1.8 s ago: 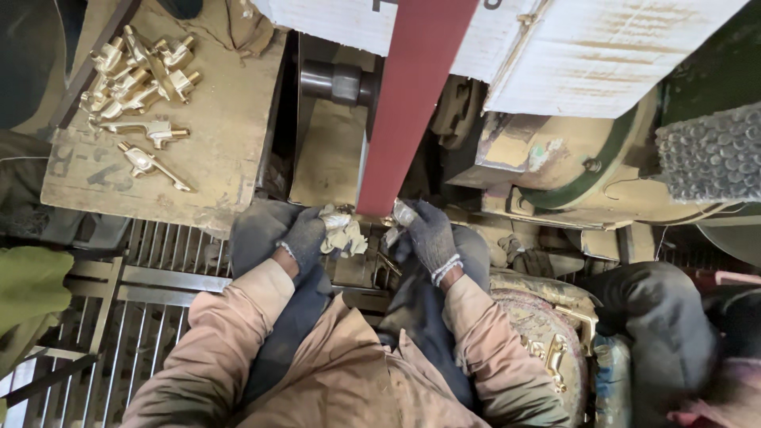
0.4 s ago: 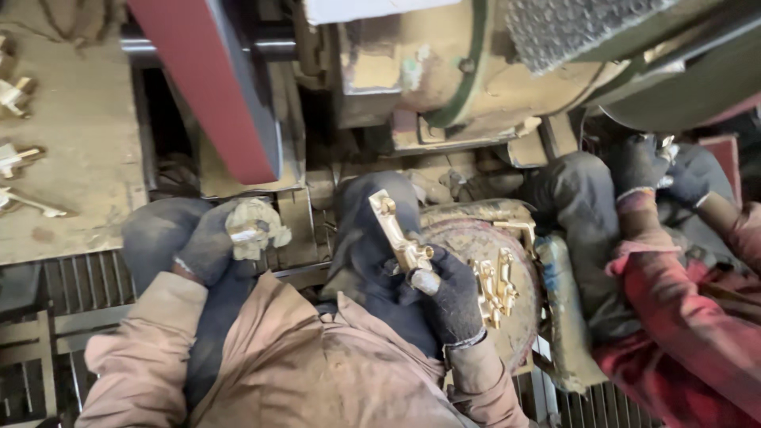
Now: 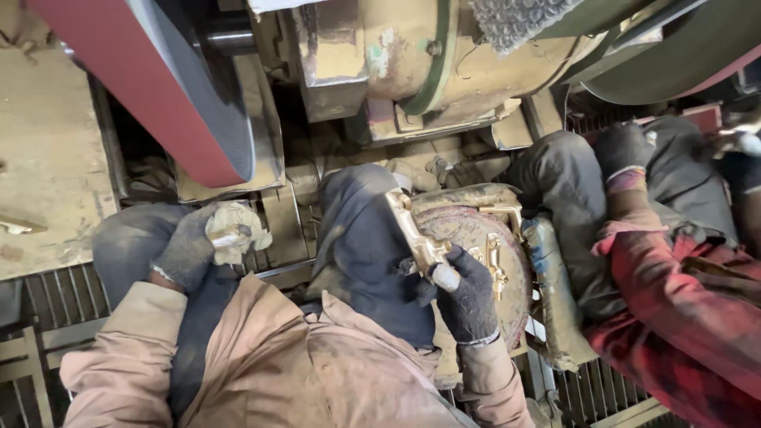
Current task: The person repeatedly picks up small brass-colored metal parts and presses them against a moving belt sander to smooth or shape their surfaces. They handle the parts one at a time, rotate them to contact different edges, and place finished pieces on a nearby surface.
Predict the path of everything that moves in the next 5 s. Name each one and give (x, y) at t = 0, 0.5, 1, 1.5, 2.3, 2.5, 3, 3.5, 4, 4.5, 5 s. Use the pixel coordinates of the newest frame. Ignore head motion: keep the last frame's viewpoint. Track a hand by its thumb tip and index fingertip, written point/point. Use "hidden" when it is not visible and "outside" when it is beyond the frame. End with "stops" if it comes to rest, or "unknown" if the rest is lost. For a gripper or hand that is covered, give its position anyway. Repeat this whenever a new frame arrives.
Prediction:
brass tap casting: (417, 237) (298, 264) (281, 255) (246, 186) (236, 187) (263, 208) (354, 247) (475, 258) (470, 269) (455, 270) (455, 270)
crumpled beige rag: (237, 232) (238, 252) (219, 270) (218, 213) (223, 220) (225, 241) (262, 262) (257, 254) (255, 252) (166, 237) outside
left hand: (240, 232)/(243, 210) (243, 266)/(258, 232) (227, 270)/(231, 241) (217, 194)/(224, 189) (216, 191)/(223, 184) (229, 228)/(232, 212) (273, 268)/(278, 246) (268, 263)/(268, 233) (266, 261)/(268, 233) (181, 231)/(163, 216) (3, 202)/outside
right hand: (437, 270)/(428, 255) (349, 271)/(334, 258) (320, 272)/(307, 238) (285, 182)/(276, 173) (265, 164)/(266, 163) (295, 194)/(286, 177) (393, 250)/(381, 216) (478, 263)/(487, 253) (461, 287)/(469, 282) (371, 215)/(370, 197) (307, 228)/(304, 208)

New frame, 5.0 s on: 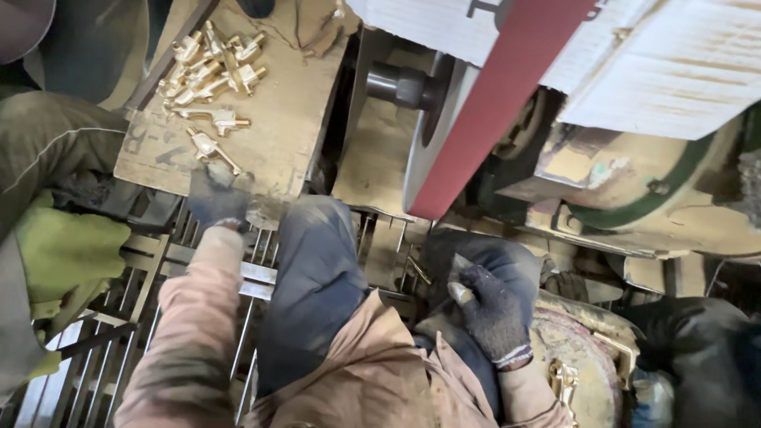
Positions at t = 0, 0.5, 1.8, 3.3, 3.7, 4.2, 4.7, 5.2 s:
brass tap casting: (212, 150) (216, 156) (456, 298) (419, 223) (417, 219) (416, 217) (408, 223) (412, 259)
crumpled beige rag: (221, 177) (204, 175) (385, 278) (396, 239) (398, 249) (398, 259) (396, 251) (370, 273)
left hand: (251, 161)/(215, 153) (214, 168)/(195, 157) (396, 283)/(400, 254) (415, 242)/(411, 226) (415, 248)/(420, 229) (414, 243)/(419, 241) (411, 235)/(418, 234) (389, 278)/(394, 252)
right hand: (455, 286)/(458, 267) (453, 280)/(459, 265) (465, 319)/(465, 283) (442, 230)/(457, 213) (442, 212)/(451, 182) (440, 190)/(437, 182) (433, 185)/(430, 188) (460, 265)/(456, 243)

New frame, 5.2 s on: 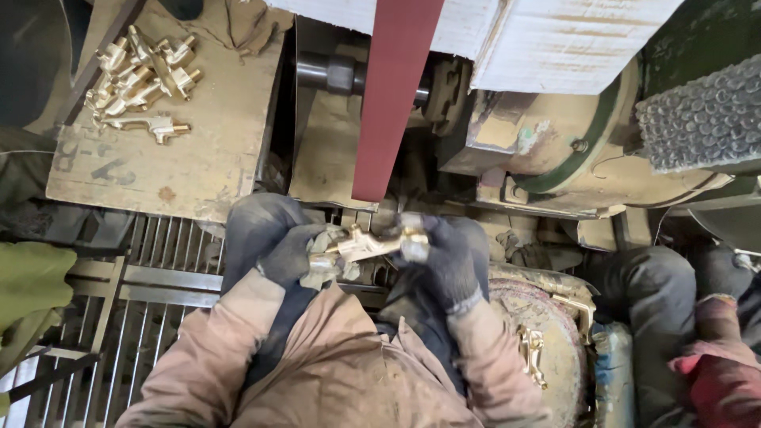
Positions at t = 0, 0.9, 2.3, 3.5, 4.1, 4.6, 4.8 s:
brass tap casting: (371, 245) (347, 201) (349, 201) (362, 239) (387, 329) (378, 275) (376, 246)
crumpled beige rag: (326, 262) (311, 206) (328, 213) (325, 260) (342, 285) (325, 281) (324, 254)
left hand: (344, 263)/(349, 238) (330, 197)/(334, 172) (330, 185)/(338, 183) (336, 257)/(340, 226) (349, 289)/(362, 262) (339, 290)/(347, 249) (337, 263)/(337, 226)
right hand: (407, 240)/(404, 220) (384, 218)/(379, 200) (383, 196)/(381, 207) (407, 248)/(390, 231) (381, 305)/(365, 302) (403, 293)/(404, 257) (399, 263)/(400, 226)

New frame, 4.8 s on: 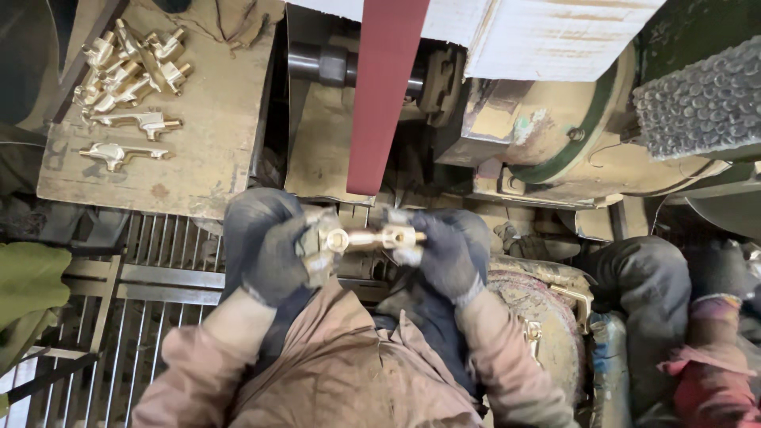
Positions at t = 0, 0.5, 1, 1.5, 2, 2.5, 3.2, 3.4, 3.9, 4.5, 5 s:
brass tap casting: (372, 239) (372, 200) (365, 194) (361, 192) (362, 189) (366, 188) (373, 214) (384, 233) (390, 200) (373, 252) (458, 272)
crumpled beige rag: (320, 247) (324, 213) (337, 212) (336, 213) (337, 215) (339, 218) (341, 237) (340, 249) (351, 223) (330, 246) (340, 240)
left hand: (333, 257)/(332, 219) (342, 211)/(338, 188) (344, 195)/(346, 184) (344, 190)/(347, 186) (347, 192)/(351, 186) (343, 199)/(347, 192) (348, 224)/(353, 216) (350, 246)/(358, 227) (357, 209)/(363, 200) (345, 247)/(357, 224) (351, 244)/(353, 220)
right hand: (396, 256)/(397, 219) (388, 207)/(388, 188) (390, 196)/(392, 187) (392, 186)/(388, 192) (395, 184)/(388, 191) (400, 188)/(392, 192) (411, 214)/(402, 211) (418, 242)/(415, 225) (415, 213)/(409, 198) (399, 288)/(390, 252) (443, 306)/(453, 273)

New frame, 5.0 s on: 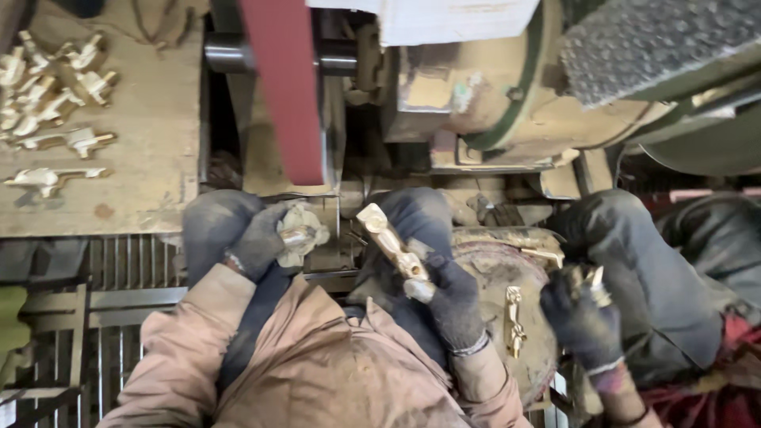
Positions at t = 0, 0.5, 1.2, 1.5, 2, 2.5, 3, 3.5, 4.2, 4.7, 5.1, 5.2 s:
brass tap casting: (394, 247) (531, 308) (484, 310) stops
brass tap casting: (55, 178) (55, 178) (55, 178) (55, 178) (55, 178) (55, 178) (60, 166) (107, 220) (304, 272) (347, 254) (337, 199) (332, 194)
crumpled beige rag: (301, 233) (301, 235) (300, 234) (277, 218) (86, 205) (16, 168) (37, 180) (107, 257) (244, 302) (294, 272) (296, 218) (295, 213)
left hand: (312, 236)/(312, 211) (305, 242)/(309, 224) (311, 236)/(311, 220) (283, 220)/(281, 205) (103, 184)/(81, 176) (42, 181)/(17, 155) (40, 187)/(31, 173) (91, 234)/(100, 230) (262, 319)/(277, 281) (304, 265)/(309, 245) (314, 221)/(305, 197) (314, 211)/(307, 193)
right hand: (409, 284)/(416, 250) (527, 324)/(530, 317) (501, 292)/(505, 279) (397, 231)/(400, 219) (367, 229)/(370, 212) (369, 225)/(374, 212) (364, 226)/(363, 204) (364, 226)/(363, 202) (320, 277)/(304, 240) (367, 259)/(357, 224) (352, 208)/(363, 176) (352, 201)/(365, 172)

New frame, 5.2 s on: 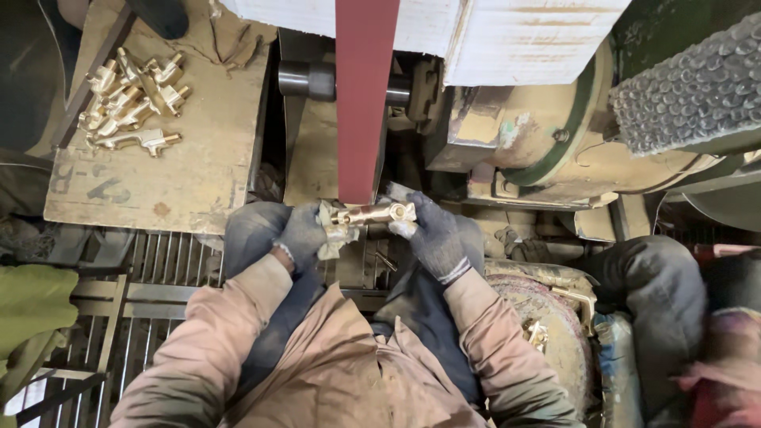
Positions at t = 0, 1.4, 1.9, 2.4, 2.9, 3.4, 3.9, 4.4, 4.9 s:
brass tap casting: (371, 215) (364, 207) (359, 211) (355, 217) (376, 258) (348, 269) (337, 208) (337, 202) (341, 201)
crumpled beige rag: (335, 231) (345, 248) (343, 244) (329, 250) (229, 283) (308, 280) (301, 216) (312, 215) (319, 213)
left hand: (354, 230)/(348, 213) (358, 237)/(363, 227) (355, 229)/(362, 223) (343, 237)/(349, 232) (250, 292)/(222, 251) (307, 282)/(317, 249) (318, 214)/(321, 183) (327, 199)/(326, 188) (330, 193)/(329, 192)
right hand: (392, 224)/(406, 198) (374, 174)/(372, 163) (376, 166)/(370, 171) (379, 182)/(376, 192) (410, 260)/(411, 233) (397, 276)/(387, 245) (377, 225)/(379, 211) (377, 203)/(368, 201) (376, 193)/(370, 199)

